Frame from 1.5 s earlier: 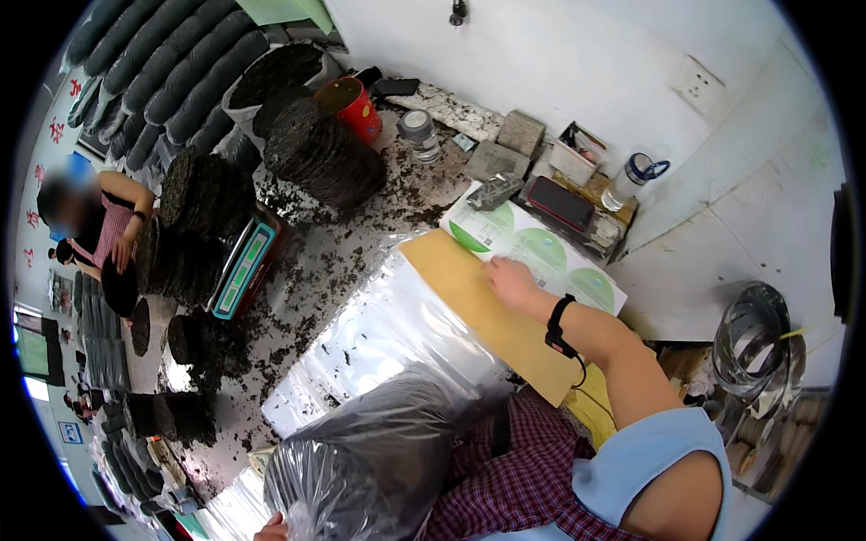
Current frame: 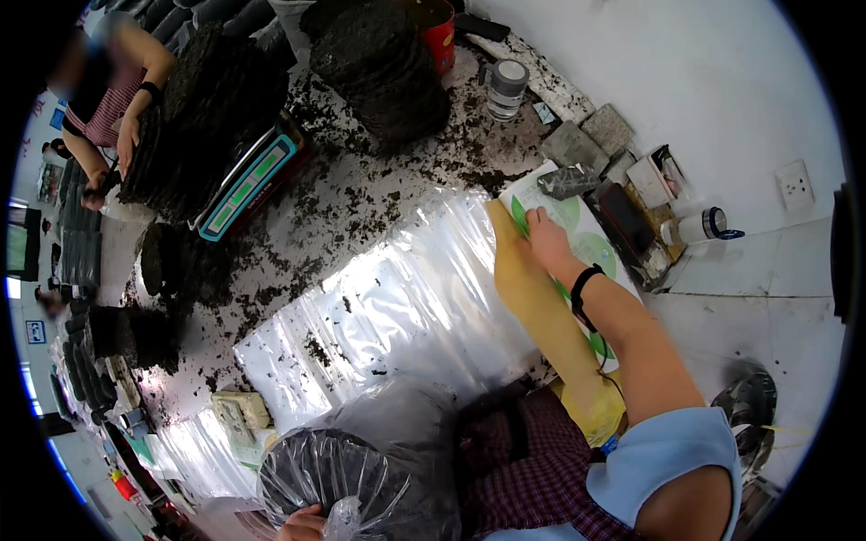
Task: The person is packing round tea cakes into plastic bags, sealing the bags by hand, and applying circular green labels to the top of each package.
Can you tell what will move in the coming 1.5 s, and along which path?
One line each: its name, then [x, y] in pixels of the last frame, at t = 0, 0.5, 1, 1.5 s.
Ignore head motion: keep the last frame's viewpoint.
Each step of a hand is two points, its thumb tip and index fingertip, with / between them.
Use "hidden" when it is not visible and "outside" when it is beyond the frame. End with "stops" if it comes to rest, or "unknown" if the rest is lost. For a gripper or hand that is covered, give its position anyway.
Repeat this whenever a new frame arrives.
plastic-bagged stack of tea cakes: [359, 467] [358, 517] [360, 536] outside
round green label: [544, 208] [675, 123] outside outside
yellow label backing sheet: [539, 306] [544, 351] stops
left hand: outside/[321, 538] outside/[281, 522] [345, 531]/[278, 524] outside/[264, 519]
right hand: [529, 232]/[535, 226] [675, 161]/[671, 142] outside outside/[304, 539]

